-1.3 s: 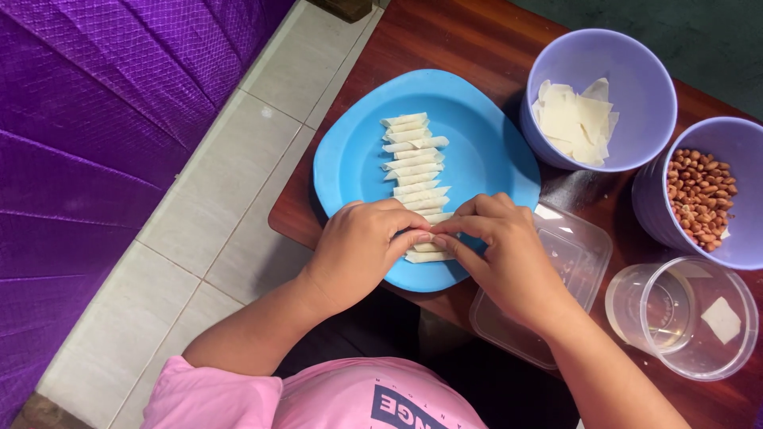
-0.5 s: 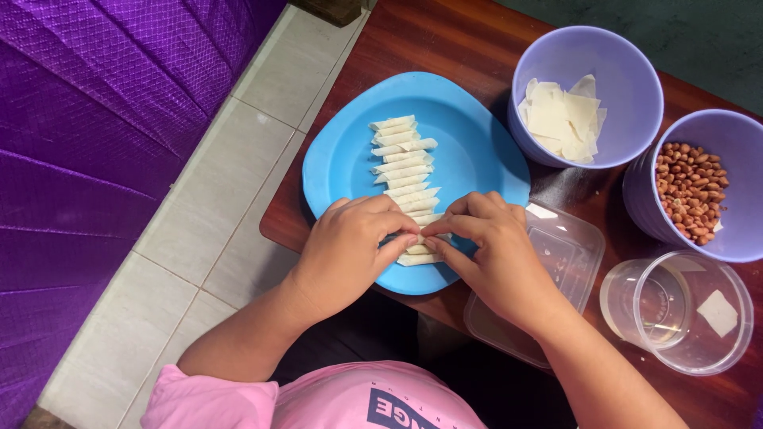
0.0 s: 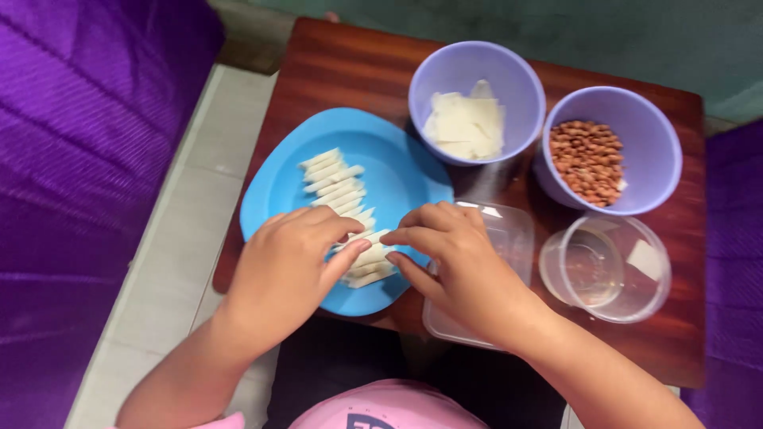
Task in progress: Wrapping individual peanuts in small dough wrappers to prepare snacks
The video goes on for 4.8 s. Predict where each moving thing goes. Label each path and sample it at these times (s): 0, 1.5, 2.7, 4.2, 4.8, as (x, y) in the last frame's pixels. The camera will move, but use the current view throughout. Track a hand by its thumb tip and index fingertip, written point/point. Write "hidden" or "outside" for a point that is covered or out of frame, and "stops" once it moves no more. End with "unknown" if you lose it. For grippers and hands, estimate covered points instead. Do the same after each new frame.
square dough wrapper: hidden (478, 125) (484, 299) (488, 290) (488, 290)
left hand: (369, 246)/(362, 232) (475, 146)/(473, 155) (466, 305)/(478, 294) (544, 152)/(543, 161) (553, 146)/(543, 167)
right hand: (391, 258)/(380, 246) (501, 141)/(494, 124) (497, 331)/(486, 307) (572, 177)/(564, 167) (576, 183)/(578, 175)

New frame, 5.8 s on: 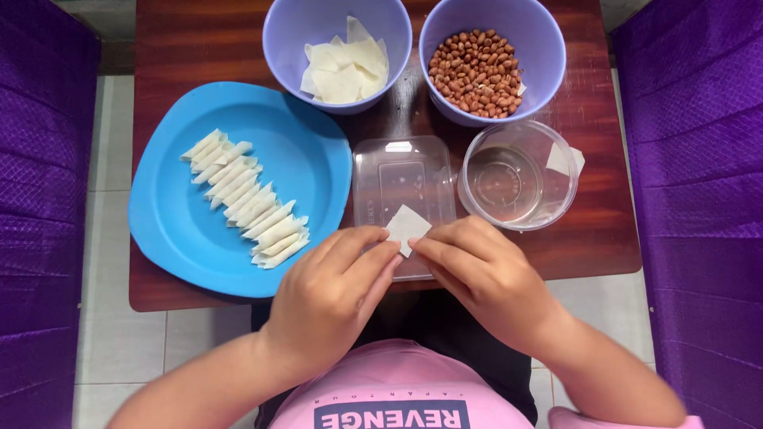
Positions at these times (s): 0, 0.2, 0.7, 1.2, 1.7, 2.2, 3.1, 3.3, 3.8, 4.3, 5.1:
left hand: (391, 257)/(394, 245) (397, 267)/(395, 243) (395, 256)/(390, 237) (397, 253)/(390, 240) (397, 249)/(393, 242) (398, 245)/(390, 245) (400, 250)/(400, 246) (400, 250)/(399, 243) (400, 250)/(399, 240) (400, 251)/(397, 230) (405, 255)/(404, 250)
right hand: (425, 262)/(414, 242) (414, 252)/(409, 238) (402, 244)/(401, 240) (404, 243)/(401, 236) (405, 252)/(399, 238) (411, 247)/(401, 239) (409, 244)/(402, 239) (408, 244)/(402, 237) (410, 244)/(402, 236) (407, 247)/(404, 240) (410, 253)/(408, 248)

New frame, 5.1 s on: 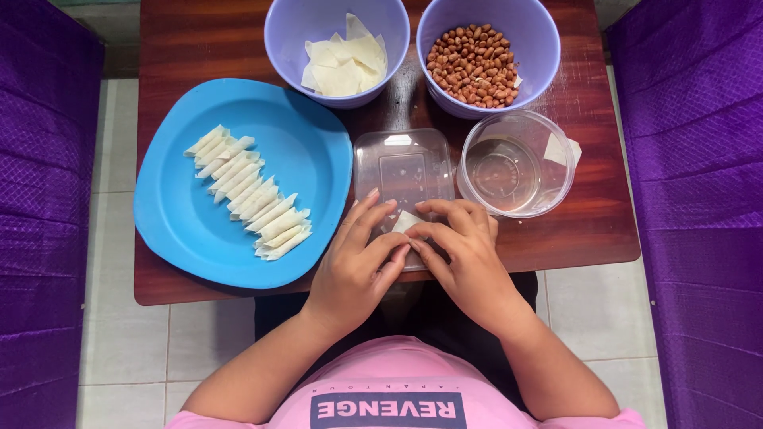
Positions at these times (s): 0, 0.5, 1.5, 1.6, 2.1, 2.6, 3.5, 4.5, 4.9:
left hand: (407, 246)/(406, 240) (406, 245)/(401, 234) (406, 238)/(399, 231) (405, 236)/(400, 227) (404, 239)/(400, 223) (404, 238)/(401, 222) (402, 239)/(401, 219) (406, 244)/(407, 236) (402, 245)/(407, 234)
right hand: (412, 245)/(410, 240) (417, 242)/(412, 231) (417, 233)/(411, 227) (417, 232)/(411, 227) (411, 234)/(410, 227) (414, 232)/(409, 223) (413, 236)/(413, 230) (411, 239)/(408, 232) (484, 223)/(500, 203)

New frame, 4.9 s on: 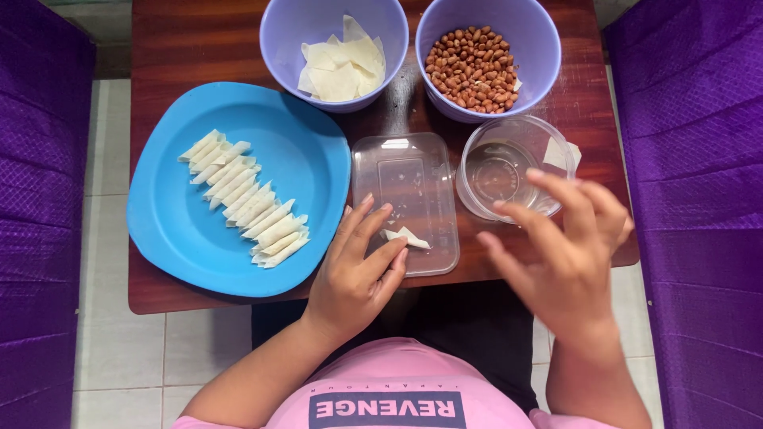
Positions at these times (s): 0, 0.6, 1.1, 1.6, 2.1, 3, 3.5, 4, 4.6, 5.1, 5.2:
left hand: (402, 251)/(406, 240) (403, 252)/(405, 243) (402, 251)/(404, 244) (404, 253)/(405, 244) (406, 252)/(404, 245) (405, 251)/(403, 244) (403, 249)/(403, 242) (396, 238)/(397, 230) stops
right hand: (484, 229)/(501, 209) (489, 217)/(512, 222) (488, 217)/(513, 220) (488, 240)/(488, 219) (424, 249)/(402, 234) (425, 251)/(402, 231) (407, 245)/(407, 238) (408, 238)/(409, 229) stops

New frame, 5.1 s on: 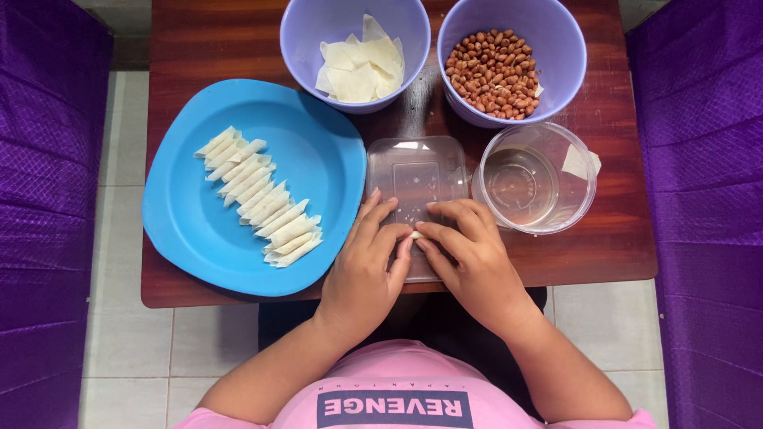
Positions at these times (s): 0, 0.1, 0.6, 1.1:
square dough wrapper: (415, 235) (414, 235) (423, 259) (402, 287)
left hand: (409, 238)/(407, 233) (409, 240)/(408, 233) (421, 265)/(425, 249) (415, 291)/(414, 282)
right hand: (421, 239)/(419, 230) (421, 238)/(419, 231) (430, 259)/(421, 252) (423, 290)/(419, 273)

